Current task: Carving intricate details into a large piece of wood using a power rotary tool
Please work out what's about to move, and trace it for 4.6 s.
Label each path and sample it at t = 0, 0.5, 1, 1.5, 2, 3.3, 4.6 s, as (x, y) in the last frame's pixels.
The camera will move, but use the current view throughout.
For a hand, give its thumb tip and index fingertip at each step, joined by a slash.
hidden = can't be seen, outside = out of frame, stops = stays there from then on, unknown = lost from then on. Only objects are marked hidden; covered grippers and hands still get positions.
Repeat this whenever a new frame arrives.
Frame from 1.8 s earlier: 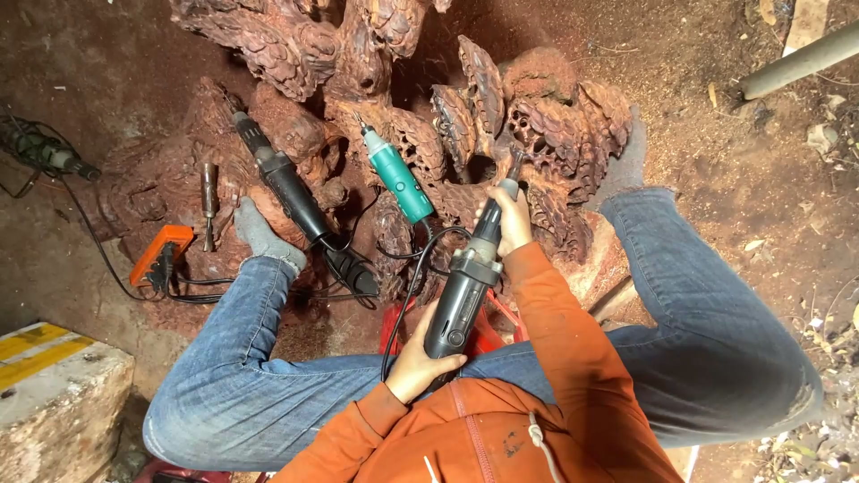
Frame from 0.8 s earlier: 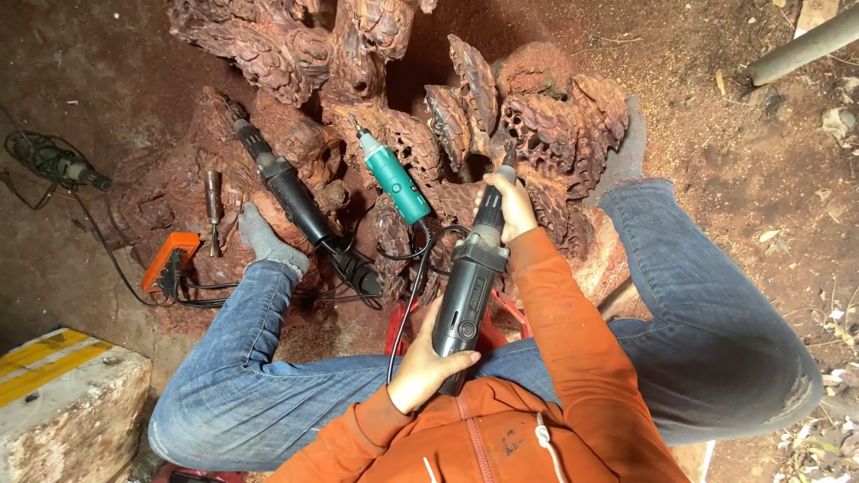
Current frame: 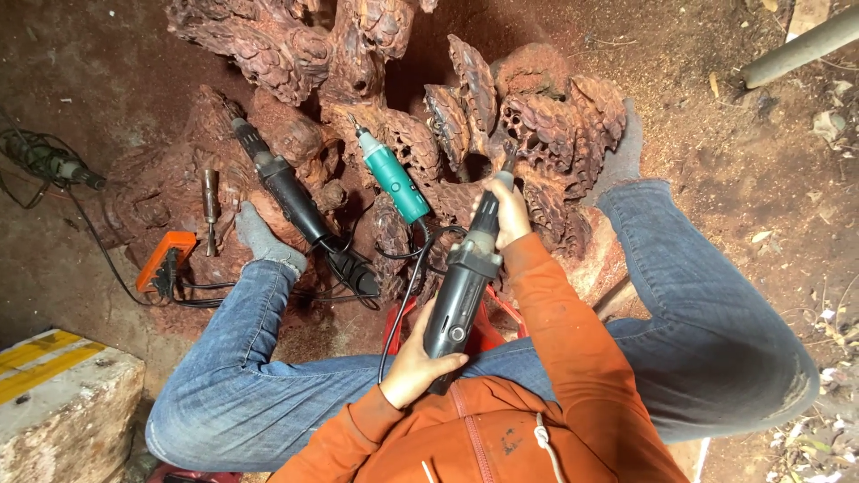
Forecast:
right hand: (482, 183)/(485, 184) (467, 196)/(478, 197) (469, 193)/(476, 196) (472, 191)/(477, 196) (475, 180)/(481, 189) (470, 191)/(479, 193) (463, 189)/(470, 195)

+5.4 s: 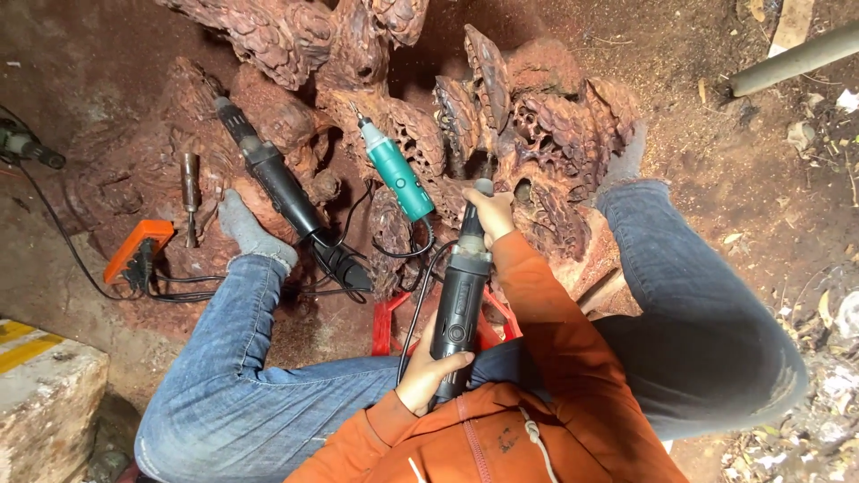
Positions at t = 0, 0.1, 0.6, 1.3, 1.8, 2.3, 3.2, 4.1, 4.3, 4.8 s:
left hand: (471, 356)/(452, 305) (473, 352)/(451, 299) (473, 351)/(452, 298) (472, 358)/(448, 303) (473, 360)/(452, 307) (473, 363)/(449, 308) (463, 376)/(441, 312) (467, 368)/(445, 307) (462, 364)/(443, 301) (449, 362)/(432, 296)
right hand: (462, 190)/(475, 193) (461, 188)/(472, 190) (462, 187)/(469, 190) (466, 193)/(480, 192) (466, 195)/(489, 194) (469, 195)/(489, 195) (481, 198)/(495, 199) (486, 200)/(496, 204) (496, 199)/(499, 204) (496, 196)/(505, 205)

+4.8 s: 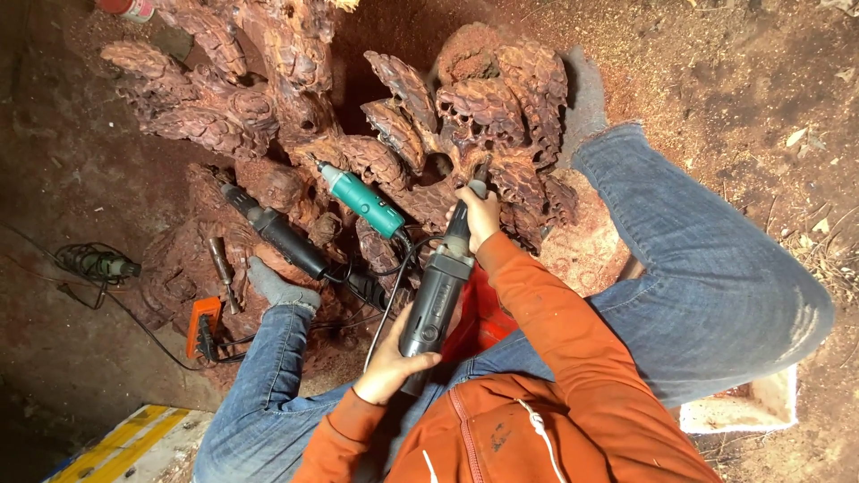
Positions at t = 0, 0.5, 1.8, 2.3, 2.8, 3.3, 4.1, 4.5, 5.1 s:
large black and grey rotary grinder: (448, 268) (440, 262) (466, 272) (467, 269) stops
left hand: (438, 359)/(417, 300) (422, 353)/(406, 295) (474, 354)/(443, 304) (478, 353)/(446, 301) (475, 353)/(445, 302) (475, 357)/(442, 302) (478, 352)/(446, 300) stops

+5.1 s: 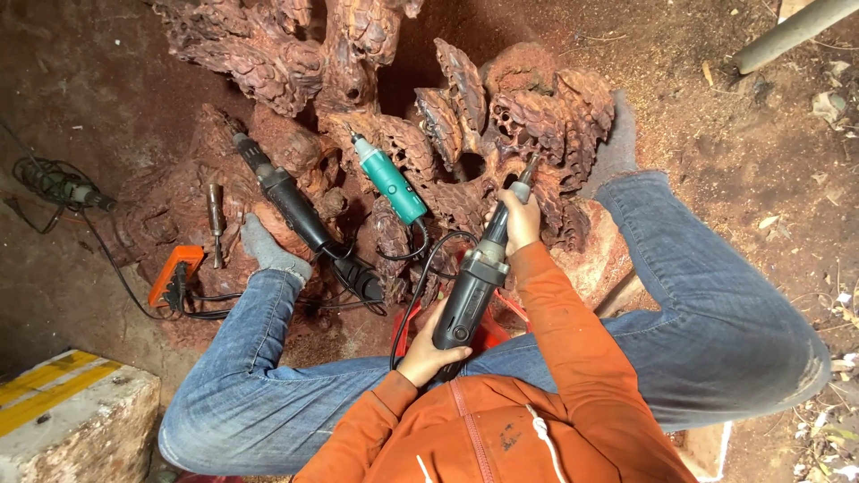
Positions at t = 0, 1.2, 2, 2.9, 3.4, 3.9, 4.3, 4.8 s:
large black and grey rotary grinder: (482, 270) (480, 271) (480, 272) (483, 270) (467, 256) (455, 267) (453, 253) (454, 247)
left hand: (480, 353)/(455, 296) (478, 355)/(452, 298) (479, 353)/(452, 294) (481, 354)/(453, 295) (449, 333)/(434, 273) (431, 349)/(418, 284) (451, 335)/(428, 278) (445, 327)/(424, 270)
right hand: (498, 190)/(508, 193) (494, 192)/(505, 192) (497, 193)/(503, 193) (499, 191)/(504, 190) (500, 182)/(501, 191) (490, 193)/(495, 198) (467, 166)/(483, 169) (470, 162)/(488, 163)

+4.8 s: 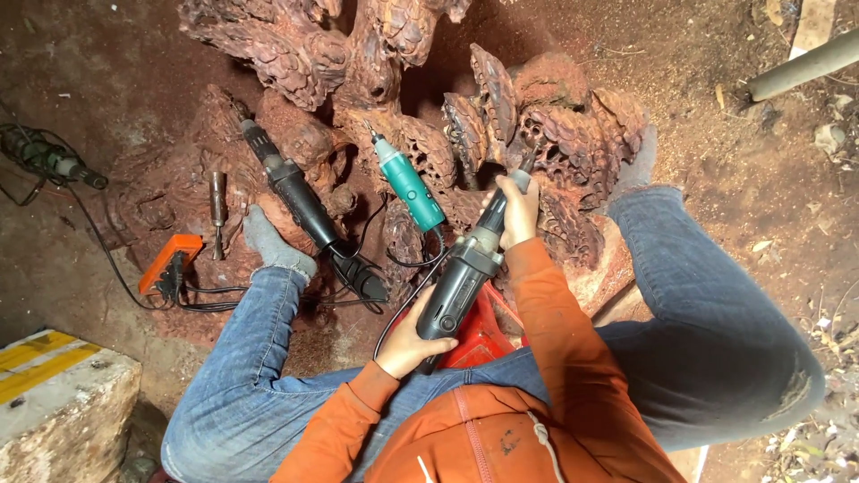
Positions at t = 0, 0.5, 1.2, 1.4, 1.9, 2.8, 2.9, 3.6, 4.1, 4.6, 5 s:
large black and grey rotary grinder: (474, 260) (472, 261) (479, 257) (478, 259) (480, 276) (467, 318) (468, 315) (495, 276) (490, 273) (494, 269) (493, 267)
left hand: (464, 345)/(442, 283) (467, 346)/(445, 287) (470, 343)/(448, 280) (472, 345)/(447, 284) (482, 364)/(455, 300) (457, 410)/(436, 349) (457, 408)/(434, 346) (487, 378)/(453, 305) (480, 372)/(445, 300) (491, 370)/(453, 301) (489, 365)/(453, 301)
right hand: (495, 174)/(511, 176) (489, 177)/(510, 174) (500, 171)/(514, 175) (496, 173)/(511, 175) (492, 189)/(508, 191) (486, 232)/(499, 234) (487, 231)/(500, 233) (523, 193)/(522, 201) (518, 190)/(518, 198) (516, 182)/(522, 187) (515, 183)/(520, 184)

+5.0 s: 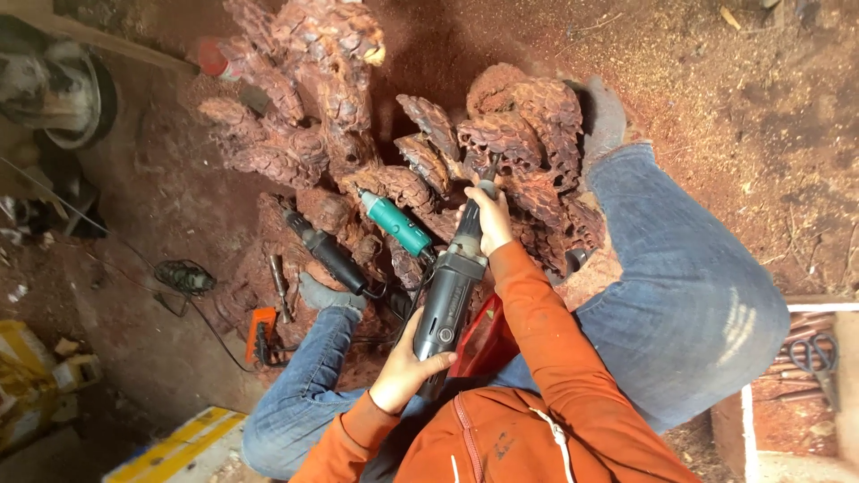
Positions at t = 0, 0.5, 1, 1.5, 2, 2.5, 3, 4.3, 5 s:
large black and grey rotary grinder: (459, 267) (441, 323) (448, 328) (446, 329) (469, 331) (445, 357) (473, 324) (460, 285) (443, 265)
left hand: (455, 354)/(430, 306) (433, 411)/(425, 362) (427, 415)/(430, 366) (422, 415)/(422, 363) (411, 359)/(405, 335) (425, 405)/(410, 362) (460, 400)/(448, 334) (428, 355)/(429, 294) (393, 327)/(406, 268)
right hand: (465, 188)/(478, 188) (438, 243)/(445, 245) (457, 241)/(458, 249) (455, 244)/(462, 250) (468, 249)/(464, 259) (466, 278)/(469, 287) (489, 248)/(498, 254) (490, 224)/(492, 231) (486, 215)/(487, 223)

